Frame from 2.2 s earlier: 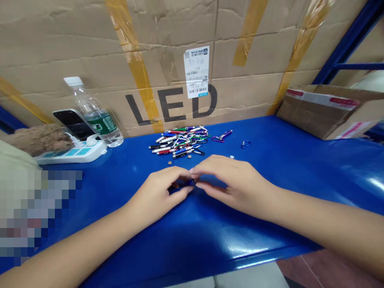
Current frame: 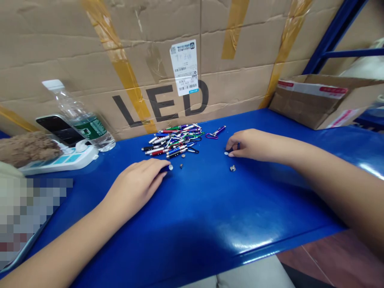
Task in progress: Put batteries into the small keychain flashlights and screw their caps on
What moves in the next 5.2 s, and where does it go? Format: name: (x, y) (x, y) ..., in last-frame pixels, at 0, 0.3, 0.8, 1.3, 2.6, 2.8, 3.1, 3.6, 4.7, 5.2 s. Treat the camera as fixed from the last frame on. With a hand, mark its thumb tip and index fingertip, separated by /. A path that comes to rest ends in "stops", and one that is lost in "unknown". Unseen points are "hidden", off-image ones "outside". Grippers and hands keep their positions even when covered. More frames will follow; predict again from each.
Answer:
blue keychain flashlight: (166, 169) (170, 172) (172, 175) (174, 175) (178, 177) (178, 177) (180, 176) (175, 177) (169, 177) (171, 176)
silver button battery: (181, 166) (181, 166) (181, 166) hidden (191, 155) (192, 154) (194, 155) (196, 175) hidden hidden
left hand: (165, 173)/(168, 164) (171, 177)/(175, 169) (172, 179)/(178, 172) (172, 179)/(179, 172) (177, 181)/(183, 173) (179, 181)/(184, 173) (180, 180)/(185, 173) (181, 181)/(184, 175) (176, 180)/(181, 175) (180, 177)/(180, 172)
right hand: (230, 154)/(227, 154) (228, 154)/(225, 155) (207, 154)/(204, 154) (193, 154)/(192, 156) (189, 154)/(189, 154) (190, 155)/(188, 155) (192, 154)/(188, 156) (190, 174)/(186, 173) (188, 185)/(183, 181) (187, 162)/(182, 157)

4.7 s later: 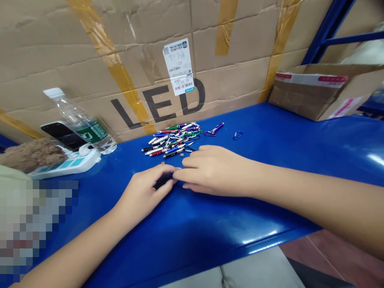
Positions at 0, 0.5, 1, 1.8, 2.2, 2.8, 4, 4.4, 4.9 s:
blue keychain flashlight: (167, 176) (169, 175) (170, 175) (168, 173) (167, 173) (169, 174) (148, 158) (154, 161) (152, 161)
silver button battery: hidden hidden hidden hidden (223, 151) (217, 153) (162, 163) stops
silver button battery: (182, 154) (187, 158) (193, 161) hidden hidden hidden hidden hidden hidden
left hand: (174, 178)/(179, 174) (177, 176)/(178, 171) (176, 177)/(178, 172) (174, 176)/(177, 171) (173, 176)/(175, 170) (176, 177)/(178, 172) (154, 162)/(155, 153) (160, 164)/(160, 153) (158, 165)/(159, 156)
right hand: (185, 183)/(181, 180) (185, 161)/(181, 156) (196, 159)/(193, 161) (202, 150)/(199, 148) (226, 151)/(223, 150) (218, 153)/(220, 155) (178, 172)/(166, 167) (174, 176)/(165, 172) (185, 169)/(176, 172)

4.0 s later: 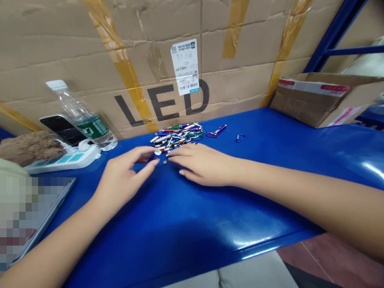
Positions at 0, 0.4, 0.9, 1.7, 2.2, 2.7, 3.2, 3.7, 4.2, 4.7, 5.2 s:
blue keychain flashlight: (151, 156) (157, 159) (156, 159) (168, 170) (168, 169) (170, 171) (170, 171) (170, 171) (171, 172) (172, 174) (177, 175)
small silver flashlight cap: (234, 166) (234, 166) (234, 166) (234, 166) (234, 166) (234, 166) (234, 166) (234, 166) (218, 168) (201, 169) (184, 171)
silver button battery: (165, 162) (165, 162) (165, 162) (165, 162) (185, 170) (175, 166) hidden hidden hidden hidden hidden
left hand: (158, 160)/(158, 151) (164, 162)/(163, 152) (162, 163)/(162, 154) (172, 174)/(175, 167) (172, 173)/(173, 166) (175, 176)/(176, 168) (174, 174)/(174, 169) (177, 174)/(176, 169) (177, 176)/(178, 170) (176, 178)/(178, 171) (180, 181)/(183, 172)
right hand: (181, 172)/(169, 165) (176, 175)/(168, 171) (188, 168)/(178, 171) (186, 162)/(184, 163) (187, 168)/(184, 168) (179, 166)/(178, 168) (203, 162)/(201, 159) (221, 168)/(224, 168) (189, 167)/(198, 165) (202, 168)/(211, 170) (180, 164)/(188, 169)

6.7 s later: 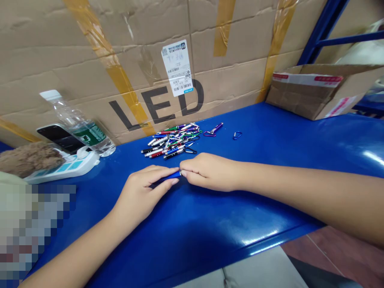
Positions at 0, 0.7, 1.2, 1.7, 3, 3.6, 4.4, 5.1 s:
blue keychain flashlight: (172, 175) (168, 171) (172, 175) (169, 174) (162, 175) (171, 178) (175, 170) hidden
small silver flashlight cap: (181, 173) (177, 169) (177, 172) (177, 171) (167, 170) (178, 173) (179, 168) hidden
blue carabiner clip: (238, 135) (238, 135) (238, 135) (236, 130) (180, 172) (182, 166) (184, 170) hidden
left hand: (178, 178)/(180, 172) (174, 175)/(176, 166) (164, 178)/(175, 172) (172, 179)/(174, 169) (174, 171)/(166, 183) (178, 179)/(180, 182) (174, 175)/(176, 171) (167, 157)/(168, 146)
right hand: (183, 176)/(191, 181) (182, 173)/(188, 175) (177, 172)/(185, 188) (236, 138)/(230, 134) (187, 177)/(189, 172) (186, 172)/(190, 175) (185, 175)/(190, 179) (191, 155)/(187, 133)

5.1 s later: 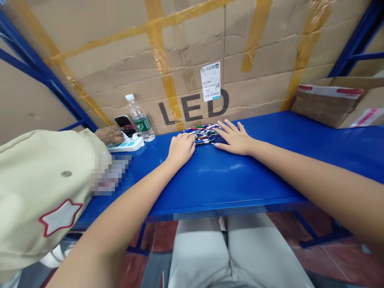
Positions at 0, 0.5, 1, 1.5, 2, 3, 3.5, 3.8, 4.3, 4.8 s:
left hand: (196, 143)/(197, 136) (248, 108)/(253, 107) (256, 117)/(259, 109) (194, 130)/(190, 126) (197, 133)/(191, 131) (203, 138)/(195, 144) (201, 141)/(197, 143) (200, 140)/(196, 141) (196, 138)/(194, 144) (194, 139)/(194, 146)
right hand: (214, 144)/(213, 128) (225, 145)/(220, 124) (226, 145)/(222, 128) (227, 139)/(225, 119) (227, 140)/(224, 128) (235, 139)/(230, 140) unknown

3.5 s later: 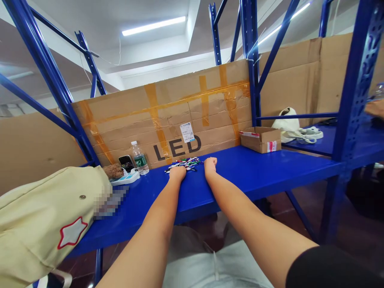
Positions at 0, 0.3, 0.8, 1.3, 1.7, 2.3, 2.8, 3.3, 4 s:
left hand: (184, 169)/(182, 171) (184, 168)/(182, 170) (180, 167)/(180, 172) (179, 168)/(180, 173) (179, 169)/(178, 172) (183, 171)/(184, 169) (193, 172)/(195, 168) (188, 171)/(190, 168) (192, 168)/(189, 176)

